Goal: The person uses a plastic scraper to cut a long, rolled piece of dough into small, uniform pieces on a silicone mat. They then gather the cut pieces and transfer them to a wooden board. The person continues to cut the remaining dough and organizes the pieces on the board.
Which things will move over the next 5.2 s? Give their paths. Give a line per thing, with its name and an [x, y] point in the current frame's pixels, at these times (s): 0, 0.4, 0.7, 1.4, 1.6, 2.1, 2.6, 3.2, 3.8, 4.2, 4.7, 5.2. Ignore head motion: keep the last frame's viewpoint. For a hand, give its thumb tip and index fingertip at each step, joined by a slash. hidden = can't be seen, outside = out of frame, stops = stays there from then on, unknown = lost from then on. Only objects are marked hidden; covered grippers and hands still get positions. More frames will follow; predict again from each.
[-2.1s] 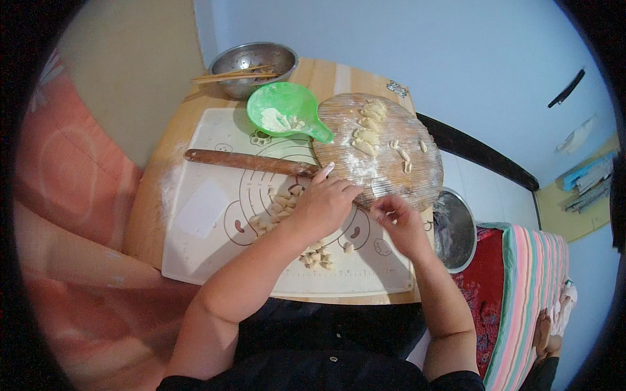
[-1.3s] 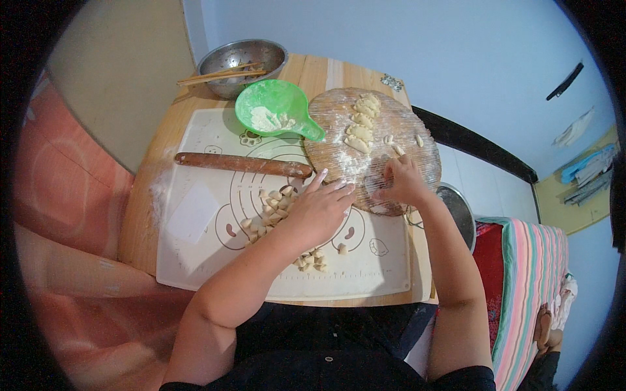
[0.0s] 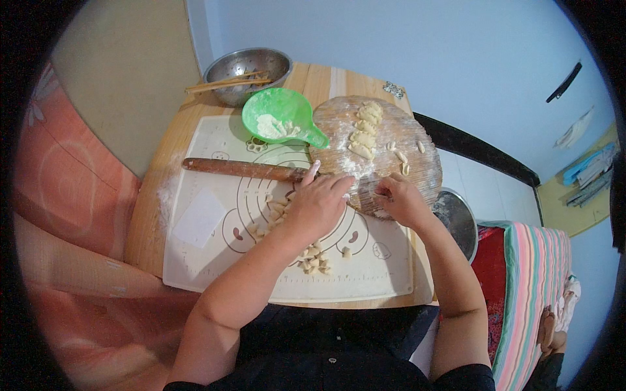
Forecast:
left hand: [341, 197]/[351, 179] [327, 173]/[333, 152] [312, 158]/[316, 140] [351, 221]/[362, 199] [348, 223]/[359, 199] [347, 223]/[355, 200] [346, 223]/[356, 199] [345, 224]/[356, 199] [346, 210]/[355, 186] [326, 169]/[331, 148] [309, 156]/[314, 138] [320, 164]/[326, 146]
right hand: [379, 200]/[383, 192] [396, 174]/[396, 168] [366, 213]/[363, 205] [386, 201]/[386, 193] [385, 203]/[386, 197] [379, 199]/[393, 182] [377, 185]/[392, 173] [398, 174]/[393, 168] [378, 200]/[375, 188] [393, 169]/[394, 164] [330, 226]/[321, 214] [367, 216]/[367, 209]

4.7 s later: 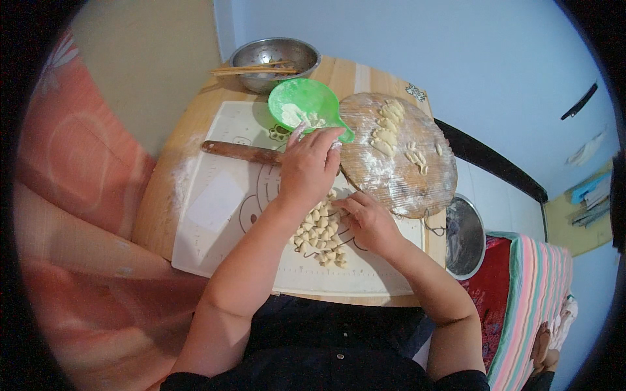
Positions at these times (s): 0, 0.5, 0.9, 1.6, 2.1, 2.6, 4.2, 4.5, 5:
wooden rolling pin: [266, 155] [266, 155] [266, 155] [266, 155] [266, 155] [266, 155] [272, 156] [257, 152] [241, 153]
pile of small cut dough pieces: [315, 229] [315, 229] [315, 229] [315, 229] [315, 229] [315, 229] [315, 229] [315, 229] [298, 212]
small dough piece: hidden [390, 211] [402, 205] [399, 192] [400, 187] [404, 193] [366, 229] [387, 235] [415, 265]
left hand: [334, 147]/[341, 130] [344, 157]/[352, 140] [368, 210]/[376, 188] [364, 216]/[371, 192] [361, 216]/[369, 192] [360, 217]/[370, 192] [268, 166]/[276, 148] [252, 161]/[259, 144] [347, 265]/[361, 248]
right hand: [347, 219]/[339, 207] [384, 213]/[384, 206] [400, 206]/[405, 200] [398, 192]/[413, 165] [411, 184]/[410, 177] [405, 191]/[406, 184] [360, 234]/[359, 221] [384, 241]/[384, 227] [411, 270]/[409, 258]

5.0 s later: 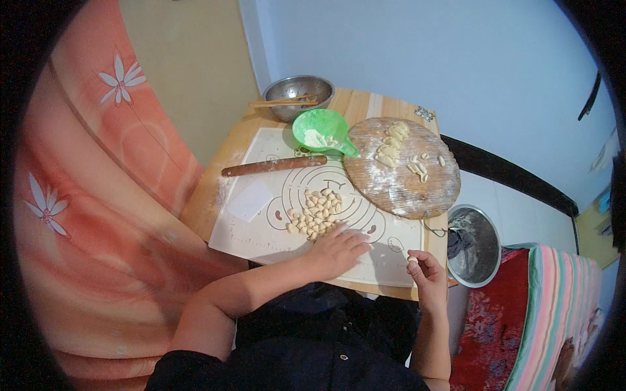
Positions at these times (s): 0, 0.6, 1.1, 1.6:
pile of small cut dough pieces: [317, 216] [303, 200] stops
small dough piece: [413, 260] [435, 248] hidden hidden
left hand: [355, 261]/[367, 246] [384, 221]/[390, 201] [384, 220]/[386, 198] [380, 231]/[383, 208]
right hand: [409, 264]/[408, 254] [434, 249]/[432, 242] [454, 182]/[451, 179] [451, 209]/[449, 208]

